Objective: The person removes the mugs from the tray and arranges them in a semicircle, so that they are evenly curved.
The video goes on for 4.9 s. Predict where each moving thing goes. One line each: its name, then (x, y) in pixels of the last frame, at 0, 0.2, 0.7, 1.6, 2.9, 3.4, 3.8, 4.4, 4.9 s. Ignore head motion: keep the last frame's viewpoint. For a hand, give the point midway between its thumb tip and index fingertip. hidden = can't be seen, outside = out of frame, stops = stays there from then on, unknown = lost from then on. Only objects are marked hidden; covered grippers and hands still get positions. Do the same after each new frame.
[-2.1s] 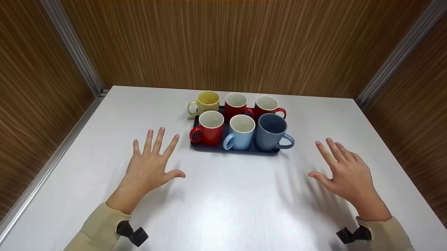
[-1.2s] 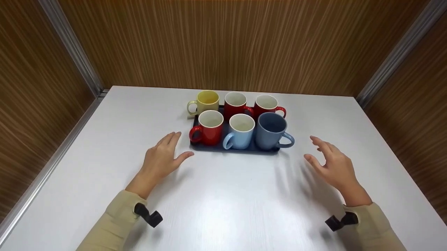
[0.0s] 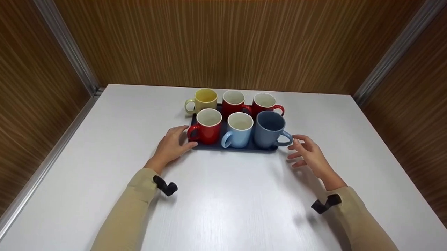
large slate blue mug: (269, 130) (269, 130) (269, 130) (269, 130) (278, 136) (284, 148) (290, 159) (295, 179) (305, 191)
right hand: (296, 137) (294, 137) (291, 138) (290, 138) (301, 146) (309, 160) (317, 171) (325, 192) (334, 205)

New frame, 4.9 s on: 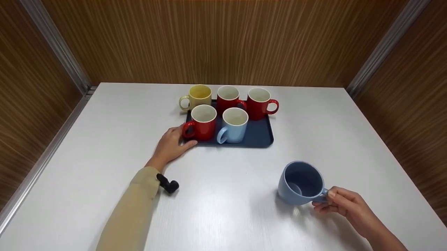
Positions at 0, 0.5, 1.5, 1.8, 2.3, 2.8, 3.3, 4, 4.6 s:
large slate blue mug: (300, 183) (305, 193) (295, 204) stops
right hand: (329, 197) (334, 205) (325, 215) (325, 216) (323, 215) (322, 207) (320, 198) (318, 186) (317, 170)

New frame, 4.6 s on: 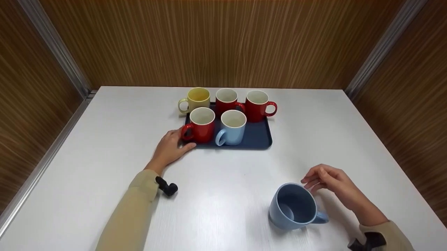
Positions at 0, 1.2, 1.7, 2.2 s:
right hand: (315, 171) (298, 142) (291, 129) (285, 118)

